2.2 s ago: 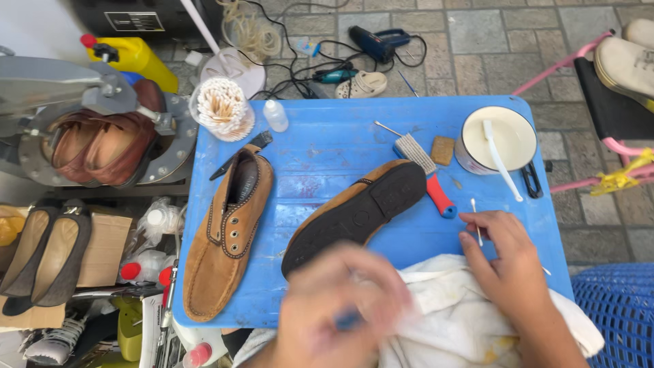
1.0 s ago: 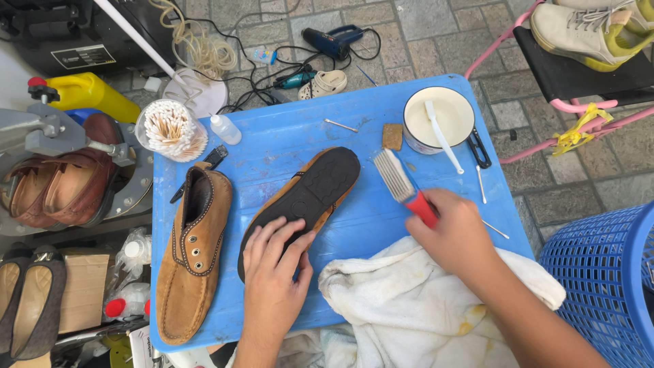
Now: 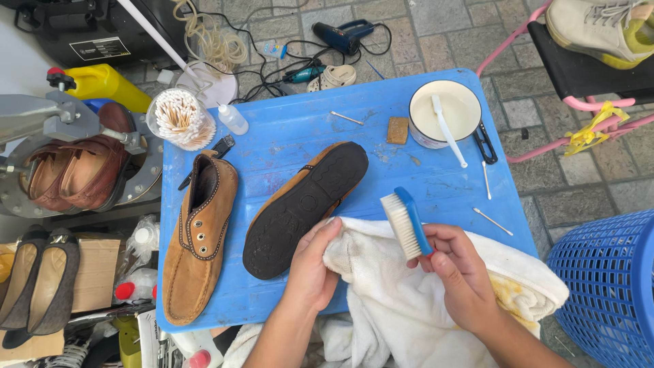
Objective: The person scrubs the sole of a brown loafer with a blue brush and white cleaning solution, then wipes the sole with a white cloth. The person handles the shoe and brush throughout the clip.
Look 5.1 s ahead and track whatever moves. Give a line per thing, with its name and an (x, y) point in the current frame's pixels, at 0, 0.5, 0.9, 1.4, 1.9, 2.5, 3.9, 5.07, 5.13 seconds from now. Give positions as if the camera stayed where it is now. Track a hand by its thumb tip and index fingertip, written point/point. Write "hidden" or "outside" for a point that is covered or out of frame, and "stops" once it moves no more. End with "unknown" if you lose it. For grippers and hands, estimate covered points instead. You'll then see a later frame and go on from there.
blue scrub brush with red handle: (411, 229) (380, 223) (381, 243) (404, 244) (384, 226) (392, 220) (454, 189) (414, 194) (416, 193)
stained white towel: (429, 296) (426, 293) (423, 293) (430, 298) (433, 297) (428, 295) (446, 299) (394, 309) (392, 307)
left hand: (334, 222)/(349, 222) (368, 247)/(344, 206) (361, 238)/(346, 209) (355, 249)/(354, 227) (376, 246)/(372, 222) (386, 247)/(374, 223) (401, 268)/(409, 251) (291, 364)/(301, 353) (308, 364)/(310, 340)
right hand: (438, 256)/(422, 232) (398, 253)/(393, 237) (394, 268)/(393, 254) (419, 266)/(417, 254) (401, 256)/(400, 246) (413, 250)/(407, 253) (464, 220)/(464, 201) (420, 226)/(423, 191) (424, 224)/(427, 191)

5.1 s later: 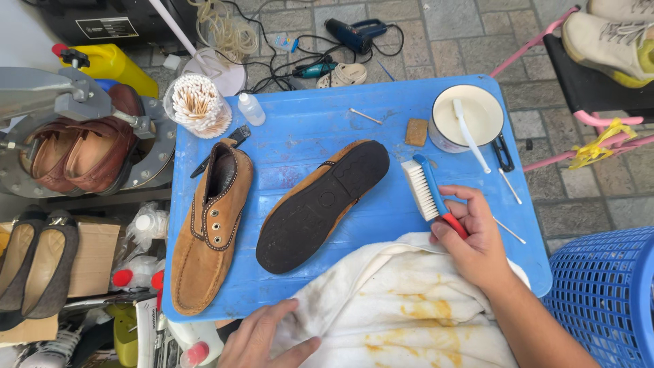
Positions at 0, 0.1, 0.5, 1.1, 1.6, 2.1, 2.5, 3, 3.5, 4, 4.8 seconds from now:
blue scrub brush with red handle: (433, 196) (434, 195) (495, 119) (476, 124) (475, 129) (484, 121) (483, 121) (492, 108) (504, 100) (491, 124) (361, 181)
brown suede loafer with black sole: (322, 205) (322, 205) (322, 205) (322, 205) (337, 198) (329, 193) (325, 215) (327, 202) (341, 190) (335, 176) (328, 184)
stained white towel: (404, 310) (404, 309) (406, 283) stops
left hand: (300, 360)/(311, 350) (320, 362)/(322, 338) (440, 332)/(479, 317) (388, 336)/(377, 247) (334, 244)/(299, 182) (348, 225)/(294, 177) (338, 198)/(375, 180) (310, 172)/(335, 157) (305, 222)/(292, 168) (336, 215)/(297, 177) (333, 217)/(296, 185)
right hand: (437, 229)/(441, 193) (441, 227)/(445, 194) (504, 144)/(518, 120) (486, 143)/(495, 122) (481, 147)/(489, 117) (489, 144)/(500, 114) (489, 132)/(500, 118) (500, 128)/(505, 99) (510, 124)/(520, 92) (486, 141)/(511, 124) (364, 203)/(375, 178)

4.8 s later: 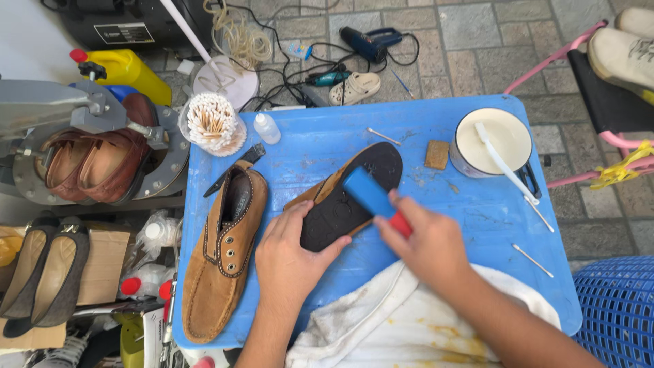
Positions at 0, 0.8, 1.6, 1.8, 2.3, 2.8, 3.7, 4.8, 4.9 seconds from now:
blue scrub brush with red handle: (378, 201) (369, 217) (393, 171) (367, 211) (382, 194) (382, 193) (382, 214) (390, 216) (403, 196)
left hand: (348, 240)/(310, 205) (345, 239)/(308, 204) (345, 239)/(308, 205) (345, 240)/(306, 206) (345, 239)/(307, 206) (344, 238)/(306, 204) (344, 234)/(307, 201) (335, 251)/(304, 209) (335, 251)/(305, 210)
right hand: (381, 225)/(393, 199) (372, 239)/(381, 208) (391, 191)/(407, 173) (373, 234)/(380, 205) (383, 218)/(398, 195) (383, 213)/(395, 188) (384, 237)/(395, 209) (392, 238)/(404, 213) (404, 214)/(417, 196)

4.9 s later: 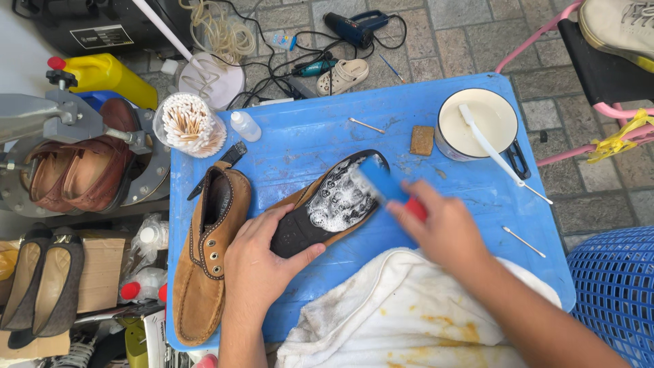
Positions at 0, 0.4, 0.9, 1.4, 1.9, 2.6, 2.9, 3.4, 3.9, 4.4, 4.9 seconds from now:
blue scrub brush with red handle: (390, 188) (404, 172) (394, 174) (391, 186) (406, 181) (372, 214) (349, 208) (362, 185) (352, 207) (368, 190) (354, 208)
right hand: (392, 207)/(405, 187) (408, 191)/(420, 178) (394, 193)/(407, 176) (390, 205)/(404, 185) (406, 202)/(421, 190) (376, 233)/(387, 208) (352, 232)/(362, 201) (366, 209)/(376, 186) (368, 220)/(349, 190) (372, 207)/(366, 173) (362, 226)/(357, 192)

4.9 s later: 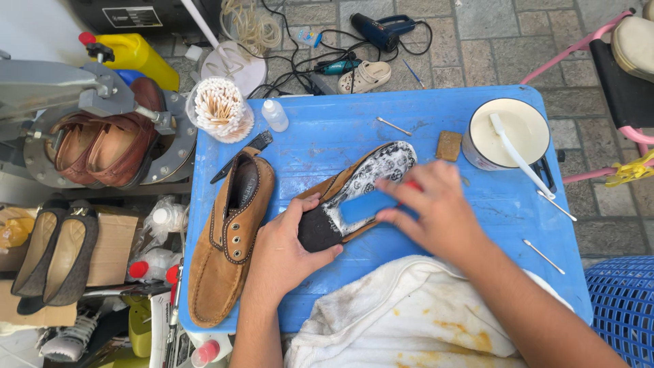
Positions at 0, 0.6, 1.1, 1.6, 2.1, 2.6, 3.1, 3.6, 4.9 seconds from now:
blue scrub brush with red handle: (376, 202) (367, 215) (376, 191) (372, 188) (352, 216) (363, 210) (384, 200) (412, 176) (437, 154)
right hand: (382, 221)/(380, 186) (372, 242)/(371, 210) (382, 215)/(381, 190) (378, 217)/(380, 190) (360, 246)/(361, 220) (372, 238)/(371, 210) (393, 225)/(392, 199) (413, 198)/(420, 174) (438, 175)/(447, 156)

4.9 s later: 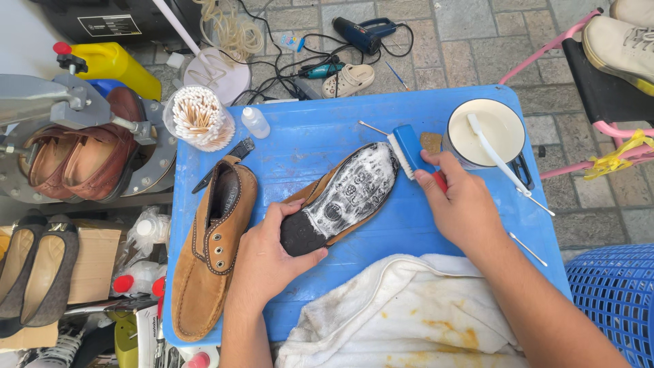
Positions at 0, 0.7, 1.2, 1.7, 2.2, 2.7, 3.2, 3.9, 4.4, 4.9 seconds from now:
blue scrub brush with red handle: (416, 156) (402, 157) (369, 179) (355, 203) (372, 191) (405, 158) (389, 165) (397, 163) (374, 192) (342, 213)
right hand: (418, 177)/(426, 158) (406, 176)/(410, 158) (375, 206)/(374, 179) (363, 230)/(364, 206) (377, 212)/(378, 189) (404, 176)/(412, 159) (388, 185)/(394, 164) (397, 181)/(401, 160) (377, 219)/(380, 193) (355, 240)/(353, 213)

